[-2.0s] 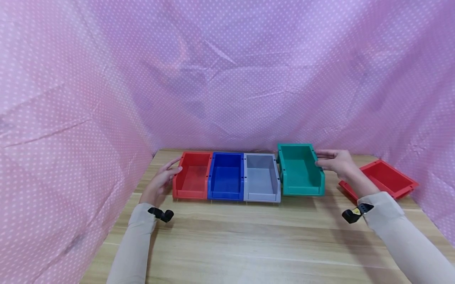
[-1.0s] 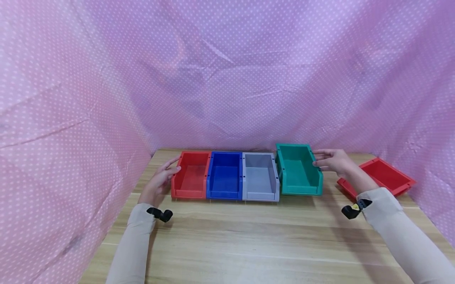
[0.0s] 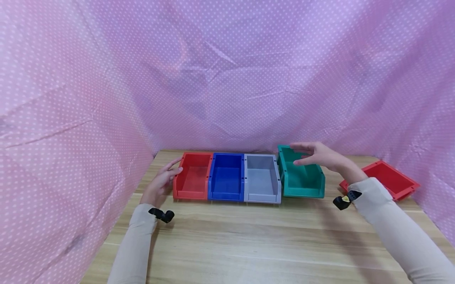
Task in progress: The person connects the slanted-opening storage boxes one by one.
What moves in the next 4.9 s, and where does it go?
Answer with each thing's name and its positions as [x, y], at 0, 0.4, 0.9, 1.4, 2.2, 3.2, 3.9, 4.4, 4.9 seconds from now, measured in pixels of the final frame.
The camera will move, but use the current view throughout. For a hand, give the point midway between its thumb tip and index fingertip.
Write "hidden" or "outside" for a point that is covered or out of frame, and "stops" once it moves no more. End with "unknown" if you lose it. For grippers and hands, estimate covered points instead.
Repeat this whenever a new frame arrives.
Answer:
right hand: [293, 154] [284, 160] [284, 163] [282, 164] [281, 166] [280, 168] [279, 169] [279, 172] [278, 173]

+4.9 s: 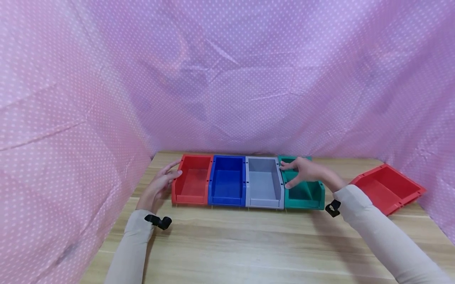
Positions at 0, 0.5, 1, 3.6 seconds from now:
right hand: [281, 178] [281, 179] [281, 178] [408, 188]

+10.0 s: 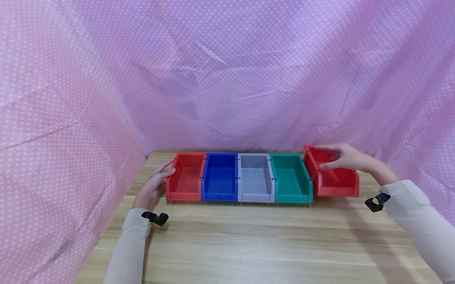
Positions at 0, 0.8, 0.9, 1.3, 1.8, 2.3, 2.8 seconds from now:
right hand: [319, 158] [316, 167] [315, 167] [314, 168] [313, 169] [313, 171] unknown

